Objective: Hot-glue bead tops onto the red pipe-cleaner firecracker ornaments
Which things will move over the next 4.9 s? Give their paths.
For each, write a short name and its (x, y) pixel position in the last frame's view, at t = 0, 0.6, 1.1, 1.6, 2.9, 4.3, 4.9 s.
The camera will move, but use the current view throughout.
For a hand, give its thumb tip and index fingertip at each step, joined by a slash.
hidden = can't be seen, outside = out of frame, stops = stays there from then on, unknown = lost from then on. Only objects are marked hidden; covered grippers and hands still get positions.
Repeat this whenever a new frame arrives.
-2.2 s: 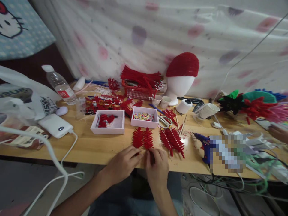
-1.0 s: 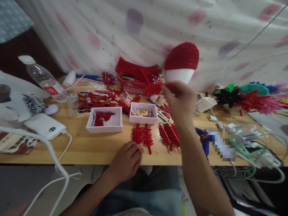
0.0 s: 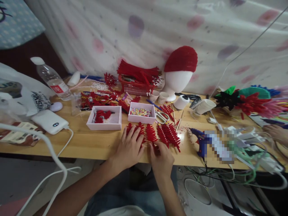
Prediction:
red pipe-cleaner ornament with white beads: (125, 104) (125, 104) (125, 104) (125, 105) (157, 132) (168, 133) (168, 136)
left hand: (144, 145)/(144, 136) (140, 138)/(145, 130) (121, 97)/(124, 97) (121, 102)/(121, 102) (148, 114)/(154, 115) (133, 152)/(141, 142) (137, 148)/(136, 141)
right hand: (152, 144)/(153, 143) (145, 146)/(143, 140) (150, 147)/(147, 144) (148, 146)/(146, 142) (160, 151)/(167, 139) (165, 137)/(166, 129) (149, 150)/(149, 147)

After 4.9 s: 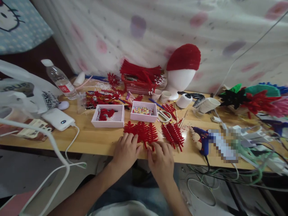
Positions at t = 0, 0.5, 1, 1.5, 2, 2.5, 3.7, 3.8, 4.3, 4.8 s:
red pipe-cleaner fern-shaped ornament: (141, 131) (141, 131) (139, 127) (142, 131) (138, 131) (138, 131) (131, 125) stops
red pipe-cleaner fern-shaped ornament: (152, 134) (153, 134) (152, 133) (150, 133) (150, 133) (150, 133) (149, 133) (150, 133) (147, 130) (148, 135)
left hand: (139, 145)/(138, 139) (136, 140)/(137, 144) (131, 136)/(132, 135) (136, 144)/(134, 138) (133, 145)/(135, 135) (130, 141)/(132, 134) (122, 141)/(124, 130) (129, 142)/(133, 133) (130, 137)/(135, 130) (135, 139)/(138, 129)
right hand: (151, 147)/(151, 144) (148, 144)/(148, 150) (148, 143)/(147, 148) (145, 143)/(144, 147) (146, 144)/(147, 141) (137, 144)/(139, 148) (145, 142)/(146, 140) (150, 142)/(152, 139) (145, 141)/(141, 139) (155, 112)/(153, 111)

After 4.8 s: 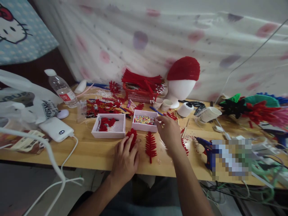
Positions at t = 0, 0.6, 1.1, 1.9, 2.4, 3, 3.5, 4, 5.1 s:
green gem bead: hidden hidden hidden hidden hidden hidden (146, 131) (143, 148) (143, 167)
left hand: (137, 151)/(140, 140) (136, 150)/(139, 140) (136, 133)/(139, 125) (153, 122)/(153, 125) (155, 121)/(157, 122) (152, 114)/(152, 116) (148, 135)/(149, 135) (142, 147)/(147, 146) (147, 163)/(146, 162)
right hand: (158, 122)/(155, 120) (146, 119)/(144, 119) (164, 123)/(163, 124) (159, 149)/(157, 150) (157, 151)/(153, 150) (154, 152)/(149, 150) (156, 153)/(152, 151) (151, 118)/(149, 118) (146, 120)/(148, 115)

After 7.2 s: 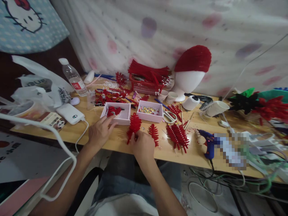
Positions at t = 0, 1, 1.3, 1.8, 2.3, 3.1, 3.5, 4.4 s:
red pipe-cleaner fern-shaped ornament: (133, 125) (132, 129) (128, 126) (125, 126) stops
red pipe-cleaner fern-shaped ornament: (136, 123) (140, 128) (140, 128) (139, 124) stops
pale pink box of red pieces: (116, 113) (108, 111) stops
left hand: (116, 123)/(115, 118) (130, 137)/(128, 139) (126, 135)/(124, 138) (127, 136)/(122, 139) (130, 142)/(129, 140) (137, 144)/(137, 141) (136, 141)/(136, 140) (134, 140)/(136, 140)
right hand: (135, 135)/(135, 140) (143, 140)/(143, 146) (141, 139)/(142, 144) (152, 113)/(153, 117) (142, 100)/(143, 97) unknown

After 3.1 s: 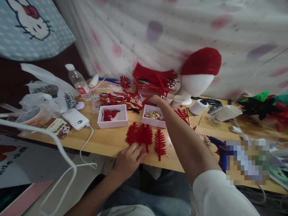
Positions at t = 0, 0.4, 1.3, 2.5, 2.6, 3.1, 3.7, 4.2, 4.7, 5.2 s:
green gem bead: hidden hidden hidden hidden hidden hidden (152, 137) (145, 131) (157, 134) (158, 133)
silvery gem bead: hidden hidden hidden hidden hidden hidden hidden (140, 134) (146, 136) (152, 138)
left hand: (144, 152)/(143, 148) (142, 149)/(142, 147) (141, 148)/(142, 147) (122, 157)/(125, 155) (121, 158)/(124, 157) (143, 160)/(146, 157) (151, 135)/(154, 131) (143, 130)/(147, 128) (157, 136)/(161, 130) (153, 130)/(160, 131)

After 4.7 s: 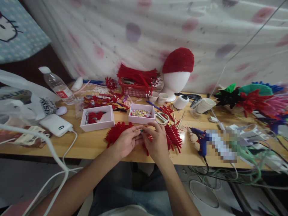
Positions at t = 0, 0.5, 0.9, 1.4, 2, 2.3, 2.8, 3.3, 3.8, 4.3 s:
silvery gem bead: (131, 134) (136, 135) (135, 136) (127, 133) (133, 132) (136, 131) (137, 130) (136, 128) (133, 128) (134, 128)
small shiny gem bead: hidden hidden hidden hidden hidden hidden hidden (144, 108) (136, 127) hidden
left hand: (142, 132)/(145, 126) (138, 127)/(144, 127) (139, 131)/(143, 127) (130, 129)/(133, 125) (132, 126)/(138, 125) (135, 124)/(140, 124) (135, 123)/(142, 123) (133, 121)/(142, 119) (130, 121)/(138, 119) (132, 122)/(138, 120)
right hand: (145, 132)/(141, 128) (146, 131)/(141, 128) (147, 127)/(144, 124) (144, 107)/(144, 108) (144, 110)/(144, 111) (145, 112)/(145, 113) (145, 111)/(144, 112) (143, 110)/(143, 111) (142, 110)/(142, 109) (141, 112)/(140, 113)

